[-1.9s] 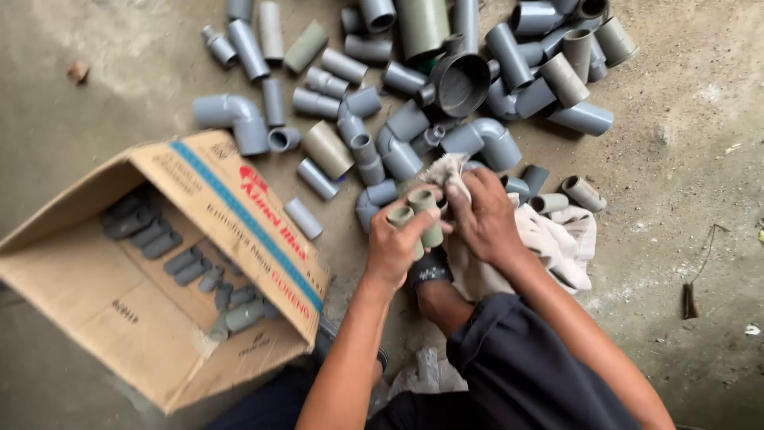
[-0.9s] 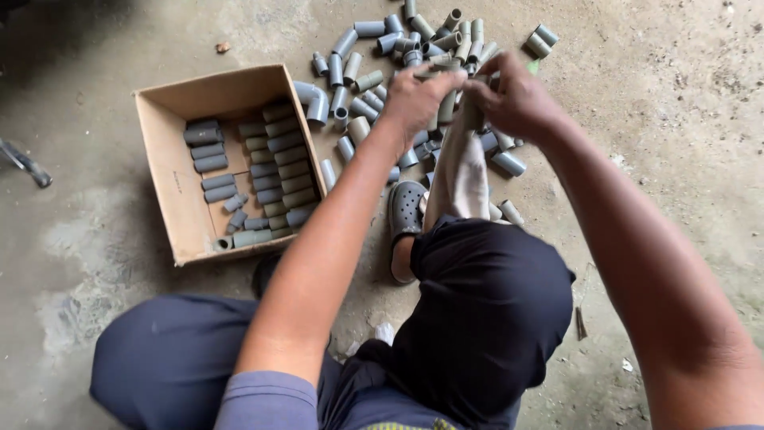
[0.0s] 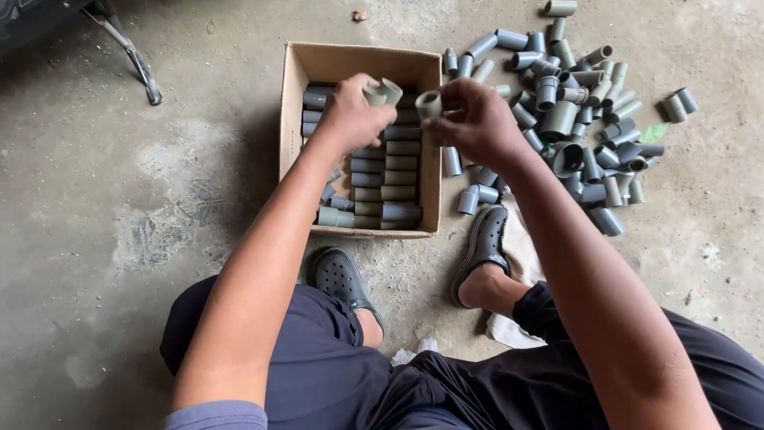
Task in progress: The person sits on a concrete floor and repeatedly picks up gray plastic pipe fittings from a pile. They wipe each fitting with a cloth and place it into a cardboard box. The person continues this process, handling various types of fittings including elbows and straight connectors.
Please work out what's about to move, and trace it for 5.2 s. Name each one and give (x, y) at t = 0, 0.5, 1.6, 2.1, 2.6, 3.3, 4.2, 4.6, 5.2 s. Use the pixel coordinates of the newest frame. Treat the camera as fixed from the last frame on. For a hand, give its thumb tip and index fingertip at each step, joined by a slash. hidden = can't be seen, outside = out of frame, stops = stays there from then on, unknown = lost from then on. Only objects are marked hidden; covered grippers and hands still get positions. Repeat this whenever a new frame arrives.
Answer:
off-white cloth: (518, 245) (518, 245) (518, 245) (518, 245) (544, 232) (543, 261) (540, 255) stops
bunch of gray-green pipe couplings: (382, 93) (371, 196) (364, 186) (364, 184) (364, 184) hidden hidden hidden hidden
gray-green pipe coupling: (429, 105) (394, 144) hidden hidden hidden hidden hidden hidden hidden
gray-green straight pipe coupling: (499, 92) (499, 92) (499, 92) (499, 92) (499, 92) (495, 92) (551, 166) (535, 150) (525, 134)
left hand: (389, 112)/(382, 90) (369, 207)/(366, 194) (367, 174)/(369, 180) (375, 171)/(357, 181) (382, 145)/(369, 147) (501, 97)/(493, 91) (576, 170)/(554, 156) (558, 148)/(543, 150) (543, 129)/(536, 134)
right hand: (423, 125)/(432, 104) (391, 156)/(387, 130) (548, 168)/(539, 126) (661, 264)/(664, 236) (551, 175)/(562, 161) (554, 195)/(553, 188) (602, 136)/(600, 143) (616, 96)/(630, 82) (622, 109)/(634, 98)

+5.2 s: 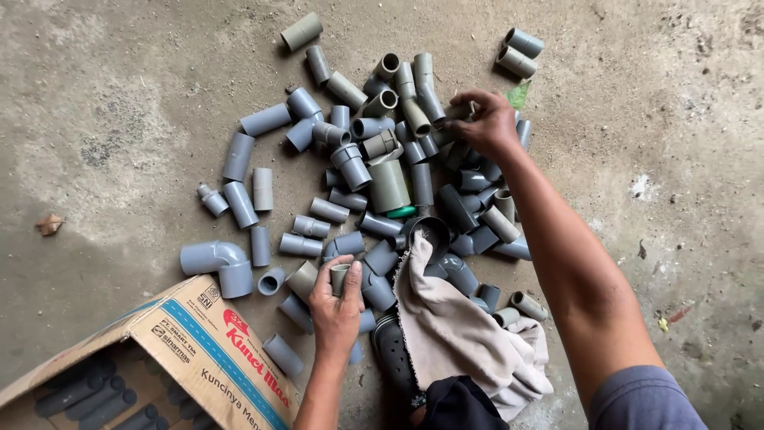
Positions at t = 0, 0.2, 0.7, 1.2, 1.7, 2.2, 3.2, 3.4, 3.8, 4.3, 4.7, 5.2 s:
gray-green straight pipe coupling: (340, 278) (333, 277) (354, 266) (365, 272) (327, 290) (309, 298) (325, 297) (325, 301) (322, 298) (321, 302) (329, 294) (334, 331)
blue-green reducer coupling: (524, 43) (524, 43) (524, 43) (524, 43) (524, 43) (524, 43) (524, 43) (524, 43) (508, 51) (489, 67) (428, 175) (360, 284)
beige pipe coupling: (517, 62) (517, 62) (517, 62) (517, 62) (517, 62) (517, 62) (517, 62) (517, 62) (492, 55) (460, 75) stops
olive-gray pipe coupling: (301, 31) (301, 31) (301, 31) (301, 31) (301, 31) (333, 18) (376, 221) stops
gray-green pipe coupling: (461, 112) (467, 122) (392, 266) (392, 266) hidden hidden hidden hidden hidden hidden hidden hidden
pair of gray-green pipe couplings: (414, 74) (414, 74) (414, 74) (428, 58) (350, 265) (330, 266) (339, 267) (345, 269) (341, 268) (341, 271) (357, 283) (362, 319)
left hand: (355, 265)/(355, 262) (346, 263)/(348, 261) (365, 251)/(358, 253) (361, 248)/(366, 248) (319, 272)/(320, 266) (297, 275)/(302, 267) (318, 283)/(320, 272) (320, 282)/(323, 272) (315, 280)/(319, 272) (317, 284)/(319, 275) (351, 281)/(339, 275) (345, 295)/(340, 279)
right hand: (449, 122)/(454, 103) (462, 138)/(472, 115) (415, 93)/(425, 71) (404, 81)/(420, 55) (353, 84)/(346, 73) (329, 17)/(336, 29) (441, 142)/(436, 122) (508, 80)/(530, 33) (493, 76)/(511, 44) (490, 75)/(498, 61) (438, 184)/(439, 158) (376, 287)/(365, 273)

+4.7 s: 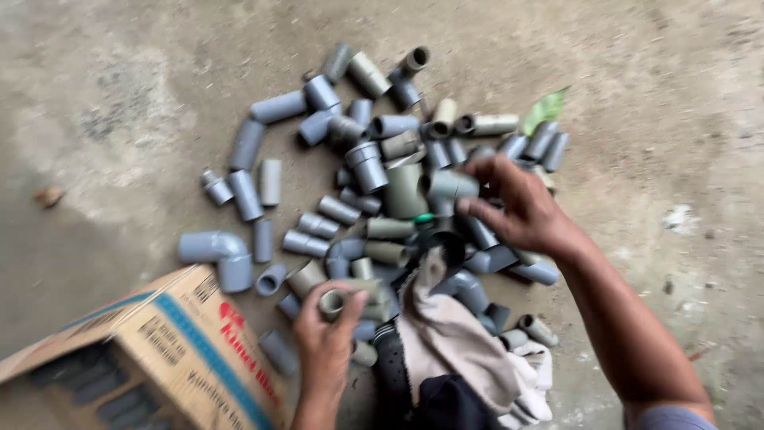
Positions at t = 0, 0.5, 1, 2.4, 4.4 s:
gray-green straight pipe coupling: (334, 305) (334, 349) (292, 424) hidden hidden
blue-green reducer coupling: (454, 188) (364, 306) (318, 379) hidden hidden
pair of gray-green pipe couplings: (364, 296) (365, 341) hidden hidden hidden
left hand: (358, 295)/(347, 286) (351, 315)/(348, 293) (312, 416)/(303, 355) unknown
right hand: (465, 203)/(469, 173) (386, 314)/(375, 294) (356, 380)/(339, 342) unknown

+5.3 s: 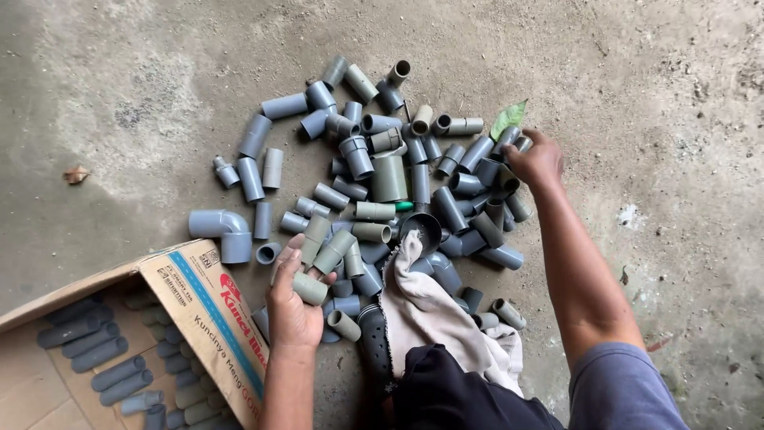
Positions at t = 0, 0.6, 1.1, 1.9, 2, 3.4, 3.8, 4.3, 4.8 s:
off-white cloth: (442, 317) (442, 317) (442, 317) (442, 317) (442, 317) (339, 283) (371, 272) (357, 272) (371, 332)
gray-green straight pipe coupling: (306, 287) (308, 288) (306, 287) (265, 371) (260, 383) hidden (287, 316) (295, 298) (311, 273)
pair of gray-green pipe couplings: (325, 245) (326, 247) (339, 283) (279, 319) (273, 324) hidden (299, 288) (310, 275) (343, 246)
beige reducer coupling: (521, 146) (459, 148) (360, 253) (324, 336) (324, 342) hidden (286, 264) (340, 268) (314, 239)
left hand: (296, 252)/(300, 235) (298, 257)/(303, 239) (329, 267)/(322, 254) (297, 362)/(302, 322) (297, 374)/(298, 327) (318, 288)/(324, 278) (266, 275)/(278, 267) (263, 261)/(280, 253) (298, 256)/(294, 240)
right hand: (505, 147)/(523, 133) (458, 164)/(465, 140) (367, 259)/(360, 240) (339, 348)/(344, 328) (341, 353)/(346, 333) (353, 269)/(351, 269) (395, 242)/(389, 249) (372, 254)/(368, 243) (359, 294)/(378, 295)

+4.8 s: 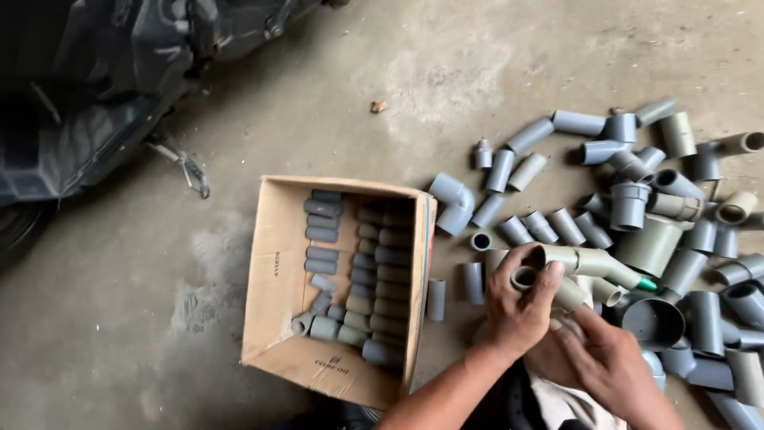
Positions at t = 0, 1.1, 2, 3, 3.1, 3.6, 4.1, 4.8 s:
off-white cloth: (561, 376) (587, 353) (567, 347) (574, 349) (579, 350) (584, 359) (595, 382) (595, 382)
gray-green straight pipe coupling: (549, 287) (525, 262) (494, 260) hidden hidden (526, 314) (324, 260) (349, 234)
pair of gray-green pipe couplings: (603, 284) hidden (514, 238) (515, 253) (513, 254) (409, 251) (319, 249) (365, 222)
beige reducer coupling: (575, 260) (547, 234) (539, 233) (552, 266) (554, 276) (536, 281) (315, 228) (360, 198)
left hand: (555, 266)/(545, 248) (529, 243)/(525, 226) (481, 220)/(496, 226) (562, 263)/(548, 262) (564, 270)/(548, 266) (534, 290)/(532, 284) (316, 227)/(318, 234) (349, 193)/(340, 196)
right hand: (560, 333)/(577, 347) (543, 319)/(553, 279) (564, 325)/(544, 313) (580, 293)/(574, 298) (572, 306)/(575, 318) (663, 313)/(657, 349) (637, 344)/(658, 321) (586, 357)/(596, 330)

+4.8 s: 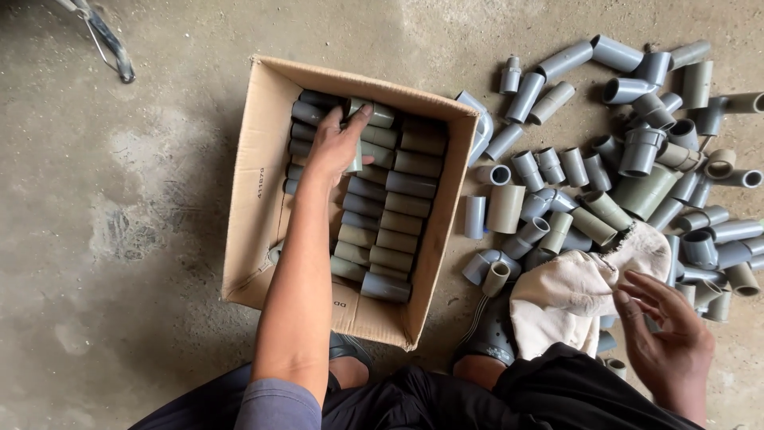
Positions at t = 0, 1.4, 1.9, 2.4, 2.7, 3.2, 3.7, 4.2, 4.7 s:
gray-green straight pipe coupling: (352, 158) (349, 175) (355, 169) (357, 176) (372, 163) stops
pale olive pipe coupling: hidden (608, 225) (596, 220) (598, 224) (616, 226) (597, 262) (576, 269) (583, 226) (399, 175)
pale gray-green pipe coupling: hidden hidden hidden hidden hidden hidden (580, 288) (598, 276) (616, 265)
left hand: (367, 105)/(337, 107) (355, 152)/(350, 136) (363, 177)/(359, 130) (371, 174)/(344, 138) (358, 164)/(345, 141) (619, 260)/(596, 226) (575, 260)/(552, 246) (573, 202)/(572, 198) (388, 171)/(382, 144)
right hand: (615, 301)/(625, 277) (683, 300)/(681, 293) (579, 231)/(621, 206) (585, 232)/(616, 220) (604, 231)/(617, 212) (600, 266)/(594, 249) (587, 269)/(595, 252) (603, 273)/(600, 271) (626, 280)/(637, 263)

